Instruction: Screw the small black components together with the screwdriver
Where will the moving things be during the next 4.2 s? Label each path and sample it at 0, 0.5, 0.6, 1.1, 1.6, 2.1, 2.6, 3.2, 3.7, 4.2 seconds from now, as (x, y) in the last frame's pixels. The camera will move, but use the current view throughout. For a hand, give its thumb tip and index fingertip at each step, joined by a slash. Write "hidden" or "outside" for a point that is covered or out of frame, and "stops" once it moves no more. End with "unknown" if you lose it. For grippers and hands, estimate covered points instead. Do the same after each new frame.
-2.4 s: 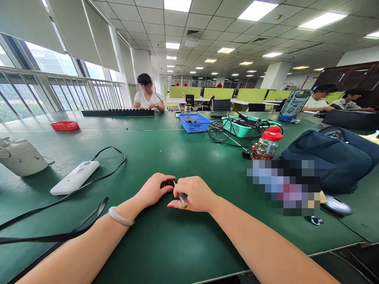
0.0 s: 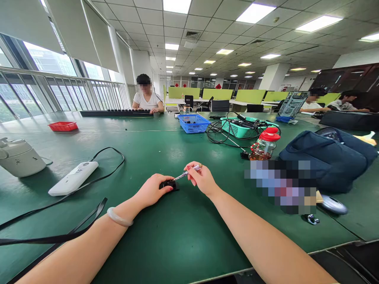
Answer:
slim silver screwdriver: (187, 173) (187, 171) (187, 172) (185, 172) (189, 171) (189, 171) (191, 170) (179, 182) (167, 197) (190, 172)
right hand: (185, 165)/(185, 172) (185, 165)/(189, 170) (184, 165)/(189, 169) (185, 168)/(185, 169) (187, 166)/(190, 168) (190, 164)/(194, 160) (192, 164)/(194, 161) (179, 184)/(173, 183) (168, 198)/(164, 202) (190, 164)/(196, 165)

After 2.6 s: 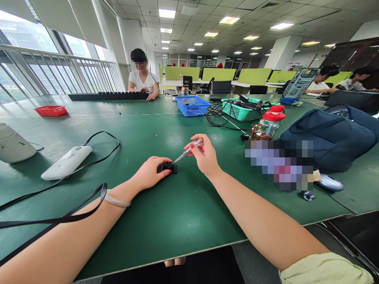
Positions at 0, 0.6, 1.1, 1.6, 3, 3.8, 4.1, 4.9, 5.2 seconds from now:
slim silver screwdriver: (188, 151) (174, 163) (162, 178) (187, 153) (193, 150) (190, 153) (189, 154) stops
right hand: (188, 143)/(191, 141) (174, 165)/(168, 163) (163, 179)/(159, 183) (187, 144)/(193, 146) (196, 138)/(200, 141) (188, 142)/(194, 147) (186, 143)/(192, 148) (181, 147)/(189, 151) (182, 145)/(189, 150)

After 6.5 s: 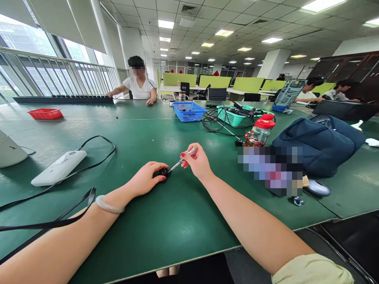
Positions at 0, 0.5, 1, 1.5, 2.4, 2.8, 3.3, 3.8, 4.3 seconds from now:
right hand: (180, 151)/(189, 151) (172, 160)/(183, 156) (177, 158)/(179, 160) (180, 151)/(184, 156) (189, 143)/(189, 156) (185, 148)/(187, 157) (180, 152)/(184, 153) (179, 154)/(183, 154) (177, 156)/(179, 155)

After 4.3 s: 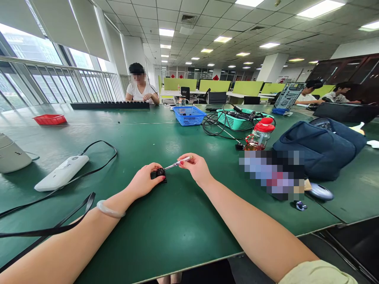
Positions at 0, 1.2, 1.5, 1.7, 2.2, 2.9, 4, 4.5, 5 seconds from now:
slim silver screwdriver: (177, 163) (180, 166) (179, 170) (179, 177) (181, 165) (178, 166) (173, 169) (167, 173) (170, 172)
small round black component: hidden (170, 177) (181, 187) stops
left hand: (165, 176)/(163, 172) (167, 183)/(172, 172) (168, 183)/(170, 173) (165, 182)/(171, 171) (167, 182)/(169, 173) (167, 184)/(170, 174) (167, 184)/(169, 173) (168, 184)/(167, 179) (168, 184)/(170, 177)
right hand: (177, 161)/(180, 159) (186, 155)/(187, 157) (181, 158)/(183, 161) (179, 157)/(181, 162) (181, 153)/(185, 151) (179, 162)/(176, 153) (176, 166)/(168, 159) (170, 174)/(159, 170) (172, 172)/(162, 163)

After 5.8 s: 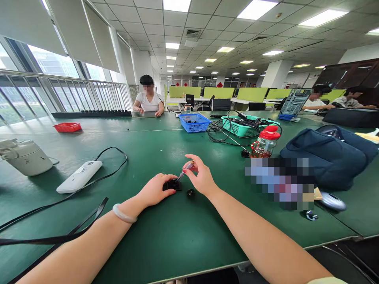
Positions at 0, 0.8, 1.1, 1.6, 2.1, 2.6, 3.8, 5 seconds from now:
slim silver screwdriver: (185, 171) (197, 167) (201, 176) (194, 177) (195, 174) (199, 171) (201, 169) (203, 170)
black plastic housing component: (172, 185) (173, 186) (173, 186) (175, 183) (173, 185) (173, 186) (182, 198) (84, 197)
small round black component: (191, 193) (191, 193) (191, 193) (186, 192) (183, 187) (183, 187) hidden hidden
left hand: (175, 190)/(178, 178) (176, 189)/(179, 180) (176, 188)/(179, 180) (175, 182)/(179, 174) (168, 181)/(170, 177) (176, 184)/(179, 174) (191, 204)/(193, 197) (92, 193)/(92, 195)
right hand: (185, 169)/(184, 156) (199, 158)/(201, 150) (198, 162)/(197, 155) (192, 165)/(191, 159) (195, 162)/(195, 156) (202, 158)/(202, 154) (205, 157)/(208, 154) (204, 158)/(205, 154)

